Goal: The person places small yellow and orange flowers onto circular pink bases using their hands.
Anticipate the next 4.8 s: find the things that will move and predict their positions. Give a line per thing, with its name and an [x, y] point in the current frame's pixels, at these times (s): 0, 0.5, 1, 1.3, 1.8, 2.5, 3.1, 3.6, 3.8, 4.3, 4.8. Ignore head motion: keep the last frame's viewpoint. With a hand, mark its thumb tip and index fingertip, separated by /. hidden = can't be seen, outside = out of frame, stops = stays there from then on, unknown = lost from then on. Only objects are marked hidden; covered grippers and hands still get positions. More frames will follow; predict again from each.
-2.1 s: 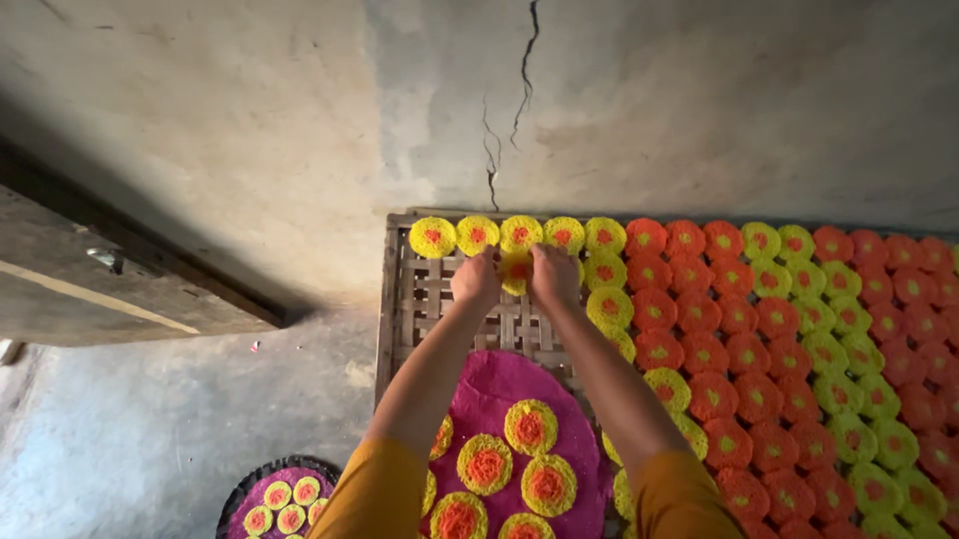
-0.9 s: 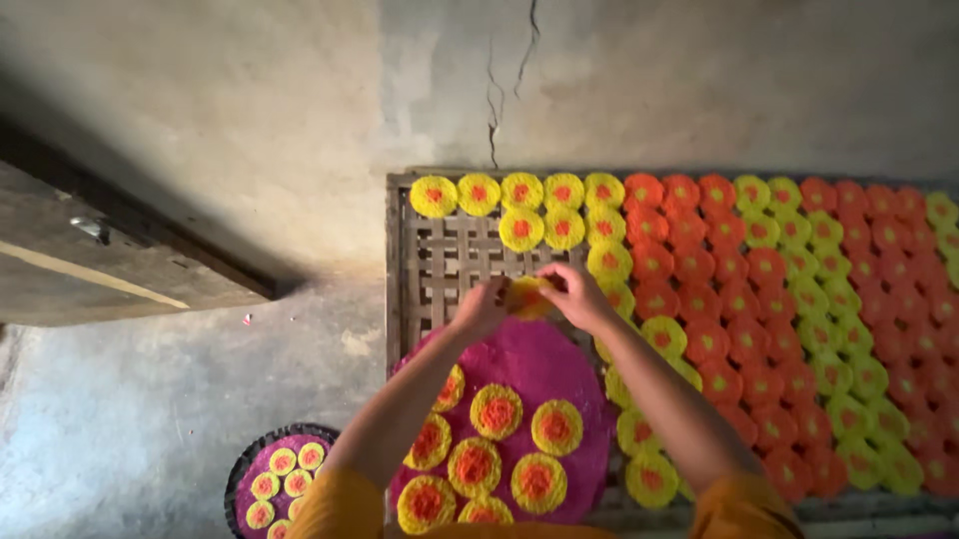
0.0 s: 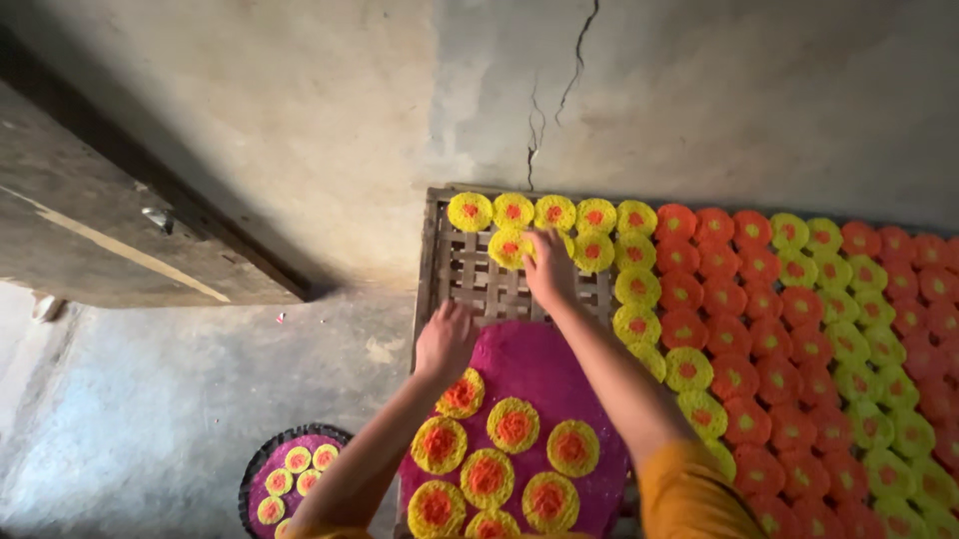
yellow flower with orange center: [460, 392] [469, 395] [470, 410] [483, 439] [472, 270] [470, 227] stops
yellow flower with orange center: [574, 448] [574, 448] [574, 448] [574, 448] [574, 448] [574, 448] [580, 427] [582, 407] [590, 346] [591, 275] [596, 267]
yellow flower with orange center: [512, 425] [512, 425] [512, 425] [512, 425] [512, 425] [512, 425] [512, 425] [512, 425] [512, 425] [512, 425] [531, 399]
left hand: [475, 332]/[476, 313] [458, 399]/[463, 372] [464, 406]/[468, 385] [480, 450]/[475, 416] [454, 277]/[457, 260] [437, 290]/[444, 280] [541, 441]/[562, 421] [566, 413]/[572, 390] [577, 338]/[579, 324] [581, 271]/[577, 256] [514, 396]/[532, 369]
right hand: [525, 258]/[524, 242] [486, 417]/[484, 412] [490, 414]/[479, 416] [497, 424]/[493, 426] [482, 266]/[482, 256] [505, 269]/[508, 251] [571, 453]/[576, 435] [584, 412]/[590, 396] [605, 336]/[610, 326] [609, 272]/[610, 249] [571, 384]/[570, 371]

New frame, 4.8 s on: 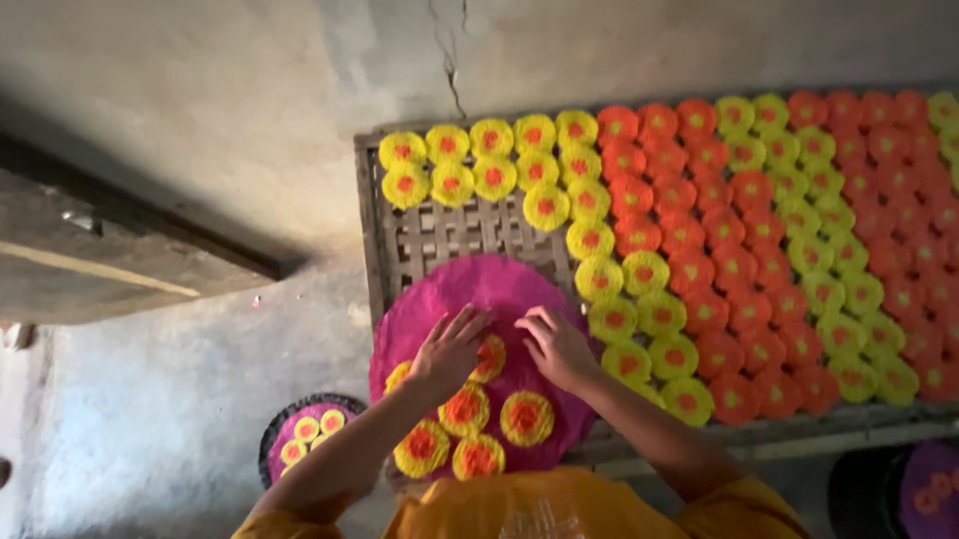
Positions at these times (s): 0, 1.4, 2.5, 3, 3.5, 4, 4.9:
yellow flower with orange center: [482, 356] [490, 234] [487, 202] stops
yellow flower with orange center: [402, 380] [402, 380] [408, 391] [378, 411] [443, 242] [442, 216] [445, 208]
yellow flower with orange center: [463, 409] [463, 409] [463, 409] [463, 409] [463, 409] [463, 409] [440, 431]
left hand: [473, 354]/[488, 324] [485, 233]/[481, 219] [414, 356]/[431, 332] [378, 406]/[379, 380] [427, 235]/[419, 219] [428, 219]/[419, 199] [432, 437]/[436, 415]
right hand: [526, 332]/[523, 320] [495, 232]/[491, 231] [462, 324]/[455, 311] [450, 361]/[446, 348] [448, 229]/[441, 220] [461, 210]/[450, 184] [478, 360]/[477, 344]

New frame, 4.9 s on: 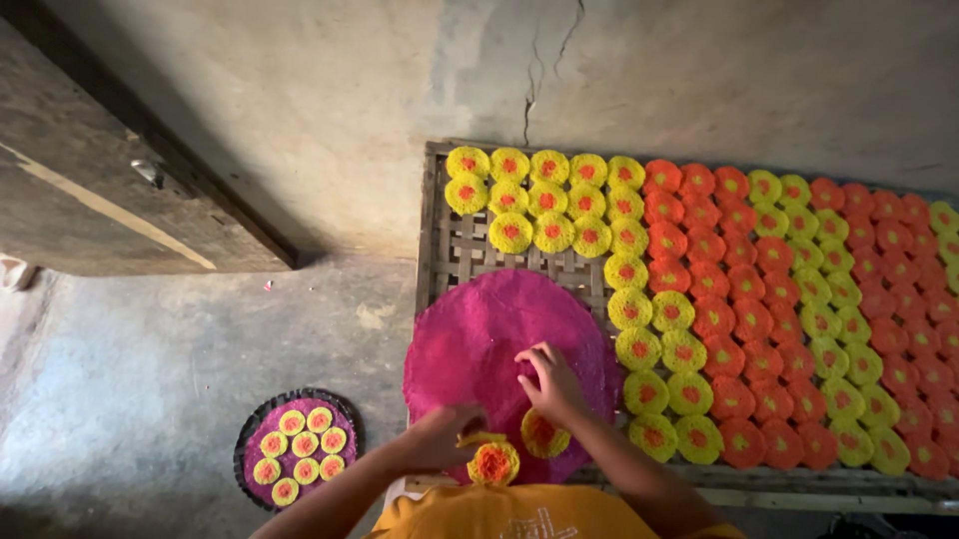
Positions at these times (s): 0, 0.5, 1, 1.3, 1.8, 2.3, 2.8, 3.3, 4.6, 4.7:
yellow flower with orange center: [479, 439] [471, 265] [464, 221] stops
yellow flower with orange center: [441, 443] [441, 443] [441, 443] [441, 443] [441, 443] [477, 417] [593, 270] stops
yellow flower with orange center: [544, 433] [544, 433] [544, 433] [544, 433] [544, 433] [544, 433] [544, 433] [544, 433] [582, 331] [582, 313]
round pink sheet: [509, 374] [509, 374] [509, 374] [509, 374] [509, 374] [515, 355] [471, 351] [482, 344] [491, 348] [491, 348]
left hand: [474, 443]/[479, 422] [457, 260]/[457, 244] [447, 219]/[447, 199] [434, 249]/[422, 233] [422, 400]/[407, 396] [434, 387]/[434, 381] [380, 372]/[386, 365] [393, 344]/[369, 319] [574, 354]/[564, 319] [544, 352]/[537, 322]
right hand: [520, 376]/[520, 361] [478, 253]/[468, 252] [482, 214]/[472, 194] [487, 261]/[484, 243] [497, 427]/[496, 411] [483, 422]/[481, 407] [599, 265]/[601, 254] [594, 267]/[616, 247] [598, 314]/[584, 309] [593, 299]/[585, 288]

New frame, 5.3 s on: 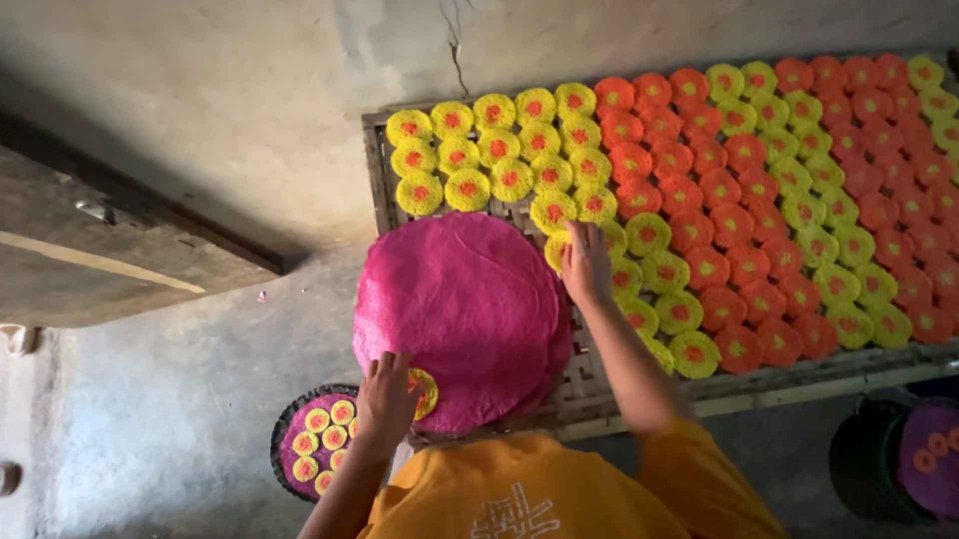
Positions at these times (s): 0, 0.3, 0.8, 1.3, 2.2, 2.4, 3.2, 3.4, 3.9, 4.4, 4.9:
yellow flower with orange center: [417, 392] [428, 395] [557, 341] [592, 281] stops
round pink sheet: [460, 319] [460, 319] [460, 319] [475, 315] [782, 208] [776, 233] [763, 236] stops
round pink sheet: hidden hidden hidden hidden [488, 317] [488, 317] [488, 317] [488, 317] [488, 317] [488, 317] [455, 322]
yellow flower with orange center: hidden hidden hidden hidden [512, 275] [512, 275] [588, 323] [598, 321] stops
yellow flower with orange center: hidden hidden hidden hidden [534, 319] [534, 319] [534, 319] [538, 317] [565, 344] [622, 357] [602, 382]
left hand: [418, 389]/[407, 360] [431, 384]/[418, 369] [424, 348]/[399, 327] [375, 352]/[359, 337] [490, 292]/[485, 262] [496, 281]/[494, 254] [541, 330]/[538, 299] [530, 319]/[530, 289] [573, 363]/[562, 338] [380, 326]/[365, 323] [392, 364]/[394, 363]
right hand: [569, 244]/[568, 219] [493, 340]/[491, 334] [553, 340]/[551, 332] [594, 281]/[605, 262] [862, 260]/[889, 254] [860, 279]/[891, 285] [595, 322]/[598, 310] [607, 323]/[614, 305] [579, 344]/[571, 343] [626, 357]/[641, 336] [495, 302]/[493, 283]

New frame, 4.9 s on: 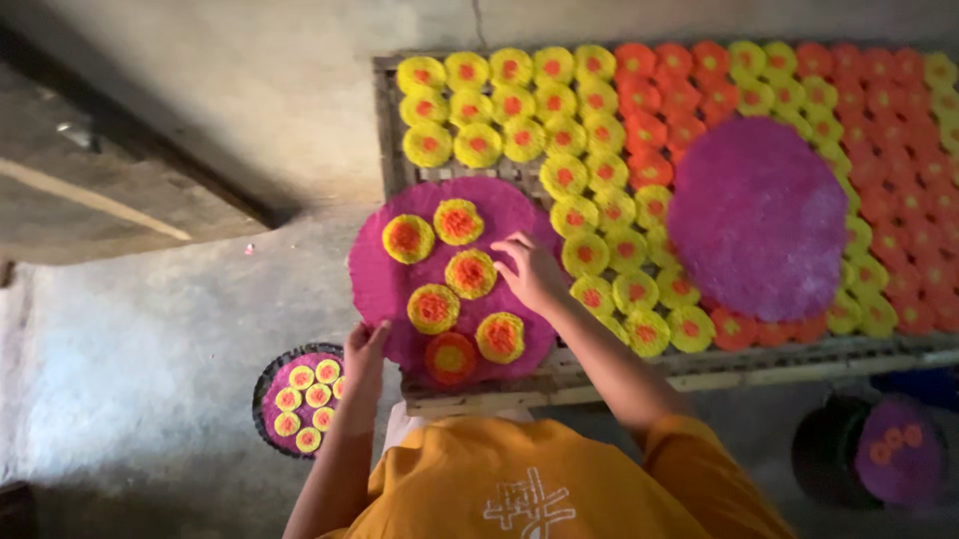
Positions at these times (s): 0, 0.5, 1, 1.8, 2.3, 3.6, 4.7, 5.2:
round pink sheet: [454, 281] [469, 321] [469, 321] [469, 321] [469, 321] [433, 330] stops
yellow flower with orange center: [458, 222] [434, 268] [475, 247] [495, 209] [524, 186] [505, 192] stops
yellow flower with orange center: [408, 238] [408, 238] [408, 238] [408, 238] [408, 238] [466, 195] stops
yellow flower with orange center: [470, 274] [470, 274] [470, 274] [470, 274] [470, 274] [470, 274] [459, 279] [440, 200]
left hand: [385, 322]/[387, 321] [377, 371]/[354, 364] [462, 250]/[460, 224] [485, 208]/[482, 192] [508, 187]/[504, 172] [357, 368]/[372, 363] [364, 351]/[375, 362] [366, 379]/[383, 369]
right hand: [496, 263]/[496, 244] [434, 281]/[432, 274] [471, 235]/[478, 223] [508, 203]/[509, 198] [533, 186]/[545, 164] [469, 193]/[474, 180] [467, 259]/[468, 258] [446, 196]/[448, 176]

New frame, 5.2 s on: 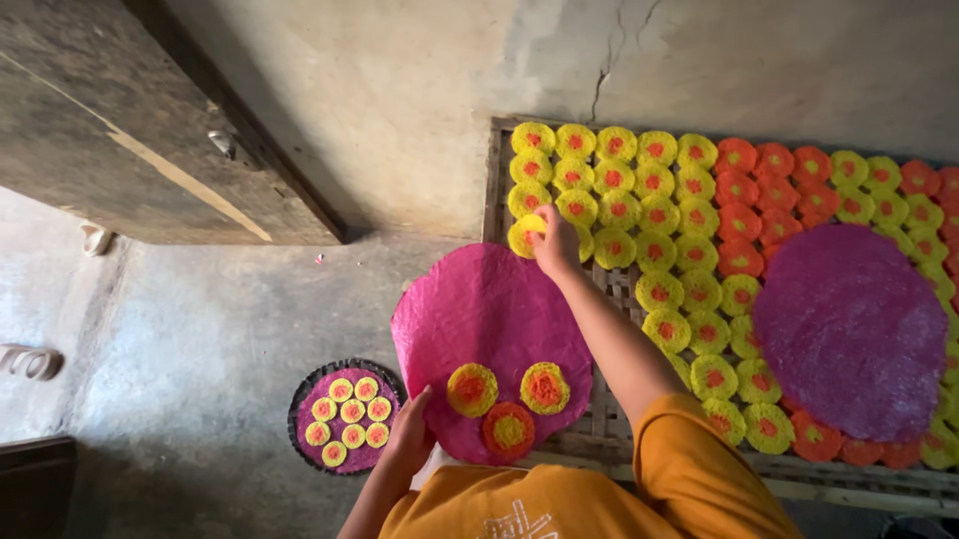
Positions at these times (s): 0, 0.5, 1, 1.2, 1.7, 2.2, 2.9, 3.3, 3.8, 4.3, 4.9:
round pink sheet: [491, 352] [491, 332] [479, 330] [481, 333] [472, 323] [465, 313] [479, 315] [491, 296] [448, 303] [591, 312] [771, 307]
yellow flower with orange center: [472, 389] [481, 365] [566, 321] [584, 284] [603, 270] stops
orange flower with yellow center: [508, 430] [508, 430] [508, 430] [508, 430] [508, 430] [571, 358] [601, 306] stops
yellow flower with orange center: [544, 388] [544, 388] [544, 388] [544, 388] [544, 388] [544, 388] [544, 388] [565, 355] [594, 339] [584, 335] [574, 331]
left hand: [428, 387]/[443, 382] [437, 368]/[451, 370] [418, 354]/[434, 355] [426, 368]/[441, 369] [442, 399]/[448, 376] [450, 369]/[454, 358] [455, 385]/[461, 361] [474, 375]/[472, 349] [448, 354]/[439, 337] [533, 350]/[529, 331] [437, 333]/[427, 320]
right hand: [532, 232]/[539, 215] [473, 374]/[487, 353] [576, 320]/[574, 308] [599, 284]/[599, 272] [591, 280]/[605, 267] [566, 357]/[572, 346] [582, 318]/[589, 301] [570, 357]/[569, 344] [600, 334]/[621, 310] [708, 361]/[699, 343] [873, 364]/[888, 369]

